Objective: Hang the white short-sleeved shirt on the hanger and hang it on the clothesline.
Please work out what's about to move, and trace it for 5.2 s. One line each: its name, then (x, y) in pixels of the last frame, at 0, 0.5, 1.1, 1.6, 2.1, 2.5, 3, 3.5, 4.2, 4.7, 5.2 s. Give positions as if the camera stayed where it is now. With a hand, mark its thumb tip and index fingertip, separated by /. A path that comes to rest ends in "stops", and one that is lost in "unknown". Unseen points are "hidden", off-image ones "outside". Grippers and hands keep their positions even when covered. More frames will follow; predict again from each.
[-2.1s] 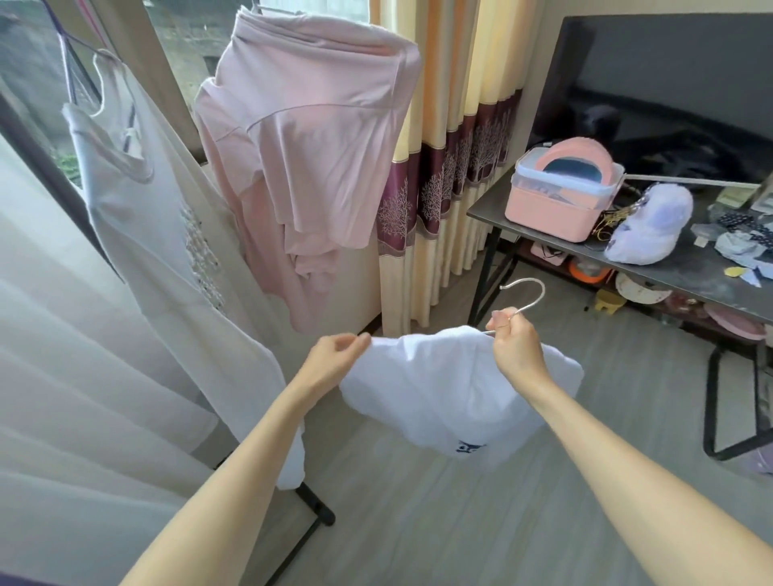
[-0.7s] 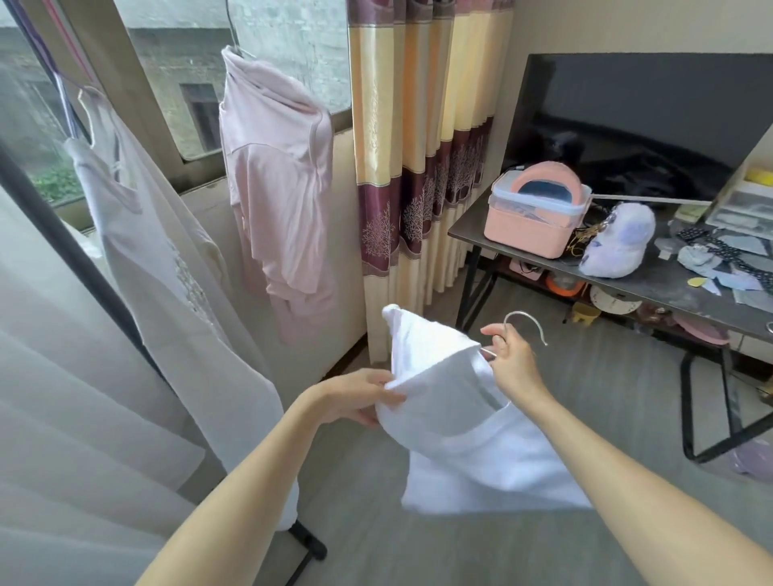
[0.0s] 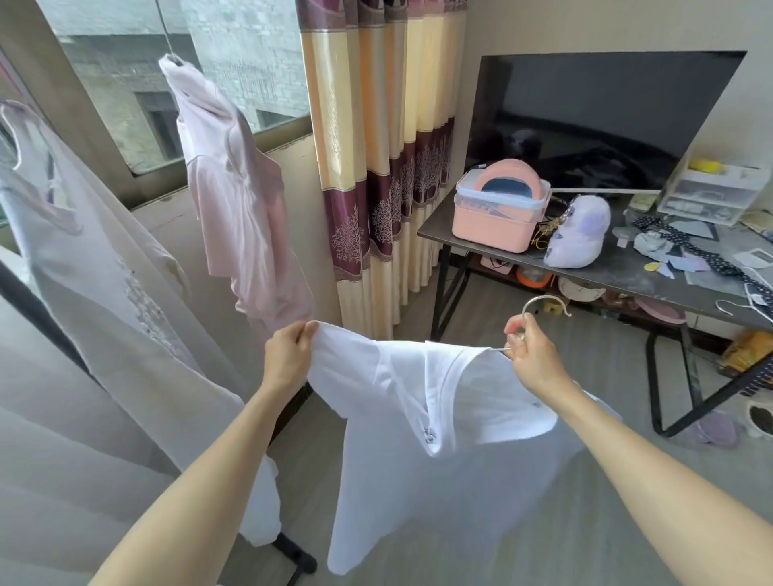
white T-shirt with black cat print: (435, 447) (454, 434) (438, 396) (438, 443) (399, 433) (366, 417) (354, 427) (438, 416) (433, 405) (416, 401) (438, 392)
white wire hanger: (523, 332) (538, 340) (511, 310) (468, 315) (446, 339) (412, 316) (408, 294) (452, 279) (496, 285) (482, 286) (485, 276)
left hand: (310, 322)/(313, 344) (290, 345)/(299, 354) (334, 339)/(341, 316) (385, 348)/(381, 335) (384, 351)/(347, 364) (328, 350)/(317, 366) (363, 343)/(369, 364) (359, 327)/(331, 302) (307, 300)/(325, 291) (334, 275)/(341, 279) (337, 324)/(302, 282)
right hand: (511, 333)/(504, 333) (528, 342)/(520, 337) (504, 308)/(495, 308) (466, 310)/(460, 315) (491, 375)/(478, 374) (493, 304)/(481, 298) (391, 295)/(394, 305) (445, 278)/(452, 306) (484, 283)/(475, 305) (473, 286)/(465, 305) (476, 273)/(471, 296)

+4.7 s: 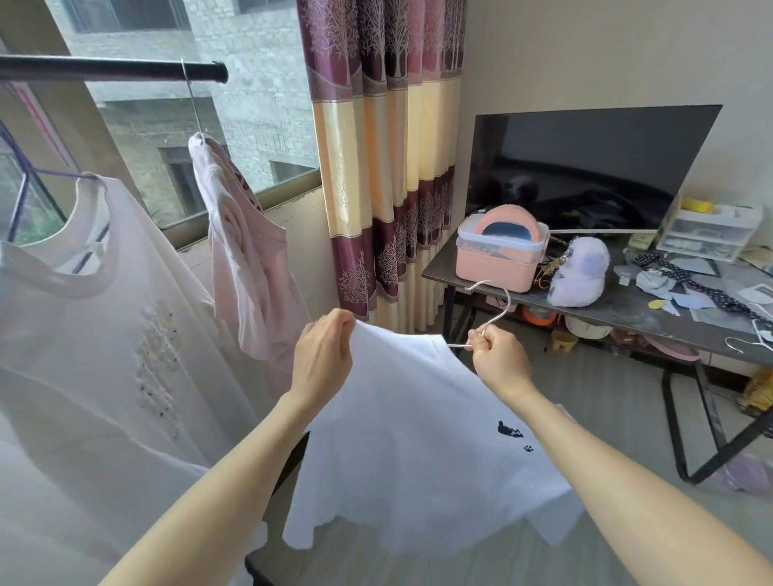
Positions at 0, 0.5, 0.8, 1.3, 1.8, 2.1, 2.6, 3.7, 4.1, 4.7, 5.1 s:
white T-shirt with black cat print: (423, 447) (444, 438) (439, 409) (432, 468) (436, 430) (428, 446) (473, 465) (416, 445) (385, 427) (394, 407) (394, 435)
white wire hanger: (483, 330) (486, 321) (522, 308) (510, 314) (519, 303) (539, 310) (496, 320) (427, 304) (405, 277) (352, 253) (421, 274)
left hand: (342, 322)/(349, 326) (345, 369)/(312, 328) (348, 311)/(339, 335) (295, 332)/(288, 330) (348, 339)/(340, 307) (289, 330)/(294, 325) (403, 351)/(396, 350) (328, 336)/(341, 345) (315, 310)/(326, 318) (272, 306)/(284, 305) (334, 302)/(338, 311)
right hand: (475, 331)/(468, 349) (477, 318)/(473, 340) (509, 303)/(499, 323) (497, 310)/(489, 329) (507, 296)/(496, 314) (527, 307)/(520, 327) (484, 314)/(486, 339) (522, 329)/(512, 326) (520, 351)/(541, 309) (543, 320)/(537, 307) (408, 272)/(409, 276)

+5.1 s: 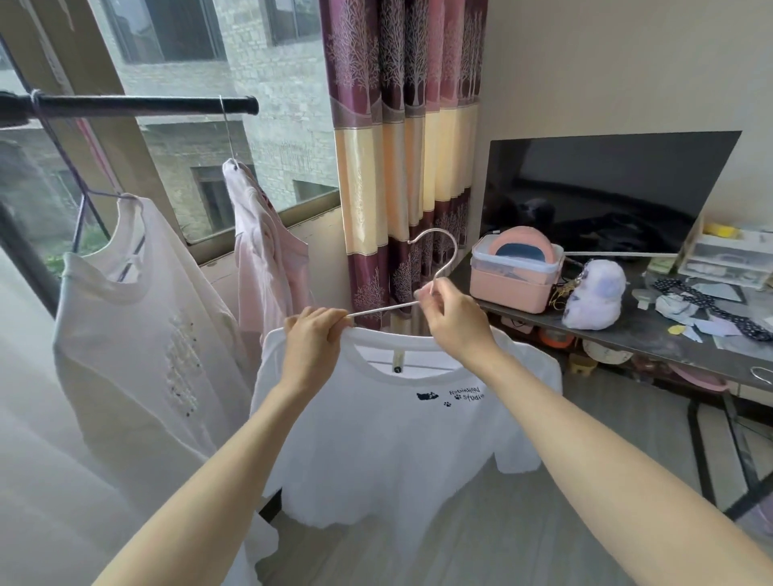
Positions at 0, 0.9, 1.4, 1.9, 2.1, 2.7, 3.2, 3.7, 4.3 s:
white T-shirt with black cat print: (399, 447) (418, 468) (409, 468) (369, 475) (374, 487) (348, 468) (352, 455) (351, 482) (360, 453)
white wire hanger: (429, 292) (460, 295) (431, 306) (360, 314) (340, 321) (300, 316) (295, 321) (309, 328) (268, 305)
left hand: (346, 316)/(350, 325) (304, 330)/(308, 326) (356, 335)/(362, 341) (358, 318)/(352, 313) (340, 315)/(338, 335) (303, 319)/(311, 328) (300, 325)/(309, 337) (319, 325)/(332, 337) (235, 271)/(237, 270)
right hand: (417, 290)/(418, 294) (457, 288)/(450, 301) (419, 300)/(420, 324) (452, 339)/(449, 354) (462, 349)/(449, 351) (507, 358)/(496, 346) (486, 353)/(482, 358) (464, 353)/(445, 334) (286, 330)/(288, 350)

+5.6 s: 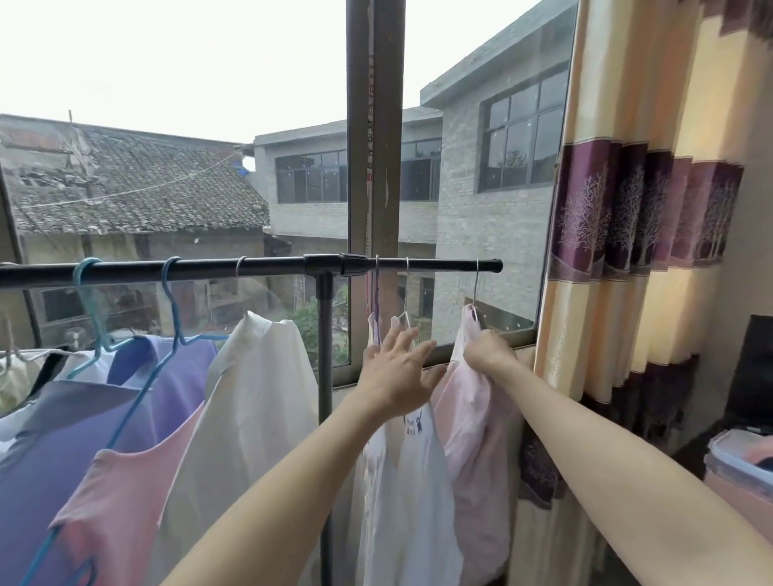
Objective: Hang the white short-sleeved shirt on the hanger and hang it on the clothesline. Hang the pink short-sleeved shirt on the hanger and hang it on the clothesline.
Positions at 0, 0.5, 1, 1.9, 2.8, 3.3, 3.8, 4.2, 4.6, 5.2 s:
pink T-shirt: (477, 435) (500, 396) outside outside outside outside outside outside outside outside
white wire hanger: (473, 302) (523, 302) (589, 489) outside outside outside outside outside outside (757, 585)
left hand: (441, 363)/(433, 339) (460, 363)/(453, 350) (568, 512)/(548, 449) outside outside outside/(576, 500) (593, 501)/(581, 532) (596, 444)/(589, 455) (570, 467)/(575, 465) (640, 560)/(642, 567)
right hand: (476, 345)/(470, 308) (531, 355)/(528, 365) (661, 561)/outside outside outside outside outside outside outside outside

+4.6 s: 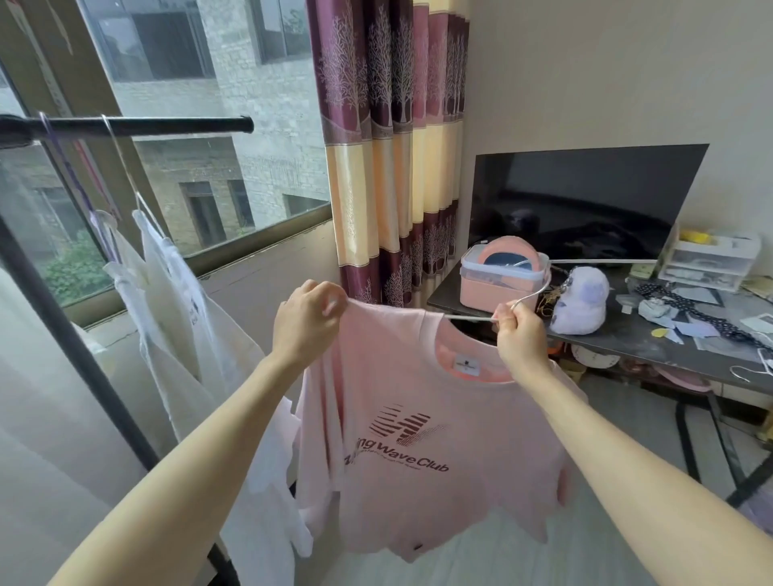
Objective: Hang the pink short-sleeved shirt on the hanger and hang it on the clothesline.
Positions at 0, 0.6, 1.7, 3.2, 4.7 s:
pink T-shirt: (423, 429) (445, 468) (428, 458) (372, 315) (242, 272)
white wire hanger: (508, 308) (454, 325) (393, 328) (301, 168) (138, 156)
left hand: (339, 298)/(344, 296) (394, 343)/(398, 347) (393, 327)/(395, 350) (191, 179)/(176, 145) outside
right hand: (499, 306)/(491, 322) (521, 323)/(503, 317) (565, 357)/(550, 344) (341, 179)/(336, 189) outside

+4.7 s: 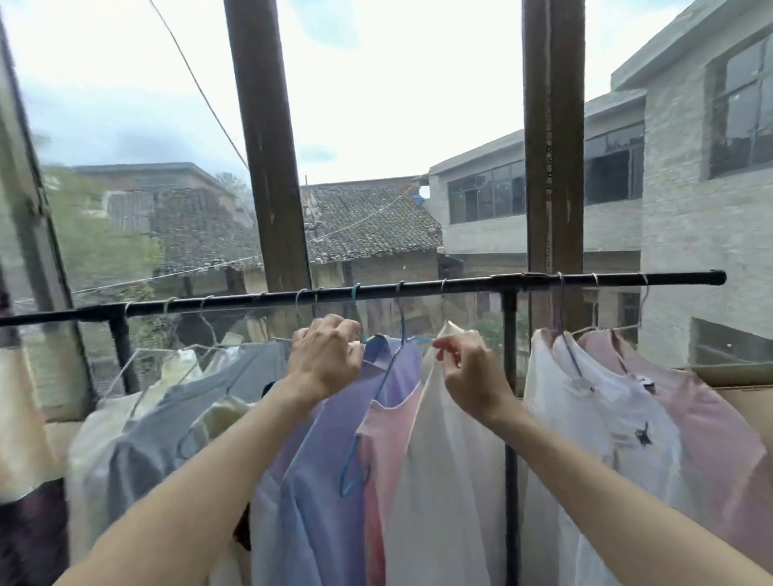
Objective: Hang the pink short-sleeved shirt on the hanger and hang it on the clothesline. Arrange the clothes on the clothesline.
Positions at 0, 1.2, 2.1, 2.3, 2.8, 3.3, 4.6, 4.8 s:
cream top on white hanger: (103, 447) (83, 490) (28, 504) (39, 501) (66, 505) (91, 486) stops
cream top on pink hanger: (169, 377) (169, 377) (130, 504) (131, 501) (141, 503) (148, 495) (182, 486) (182, 486)
gray-blue T-shirt on hanger: (169, 441) (113, 480) (74, 514) (74, 514) (74, 514) (149, 479) (103, 471) (126, 483)
pale yellow printed shirt on hanger: (220, 423) (220, 423) (220, 423) (220, 423) (220, 423) (220, 423) (173, 458) (211, 459)
left hand: (361, 338)/(358, 324) (127, 397)/(121, 378) (92, 398)/(103, 373) (96, 399)/(108, 374) (108, 397)/(122, 386) (160, 377)/(154, 349) (163, 367)/(165, 337) (199, 370)/(194, 346)
right hand: (449, 349)/(434, 343) (175, 381)/(180, 371) (152, 382)/(172, 358) (149, 378)/(168, 358) (149, 380)/(167, 361) (202, 379)/(216, 375) (220, 361)/(239, 345) (252, 379)/(271, 367)

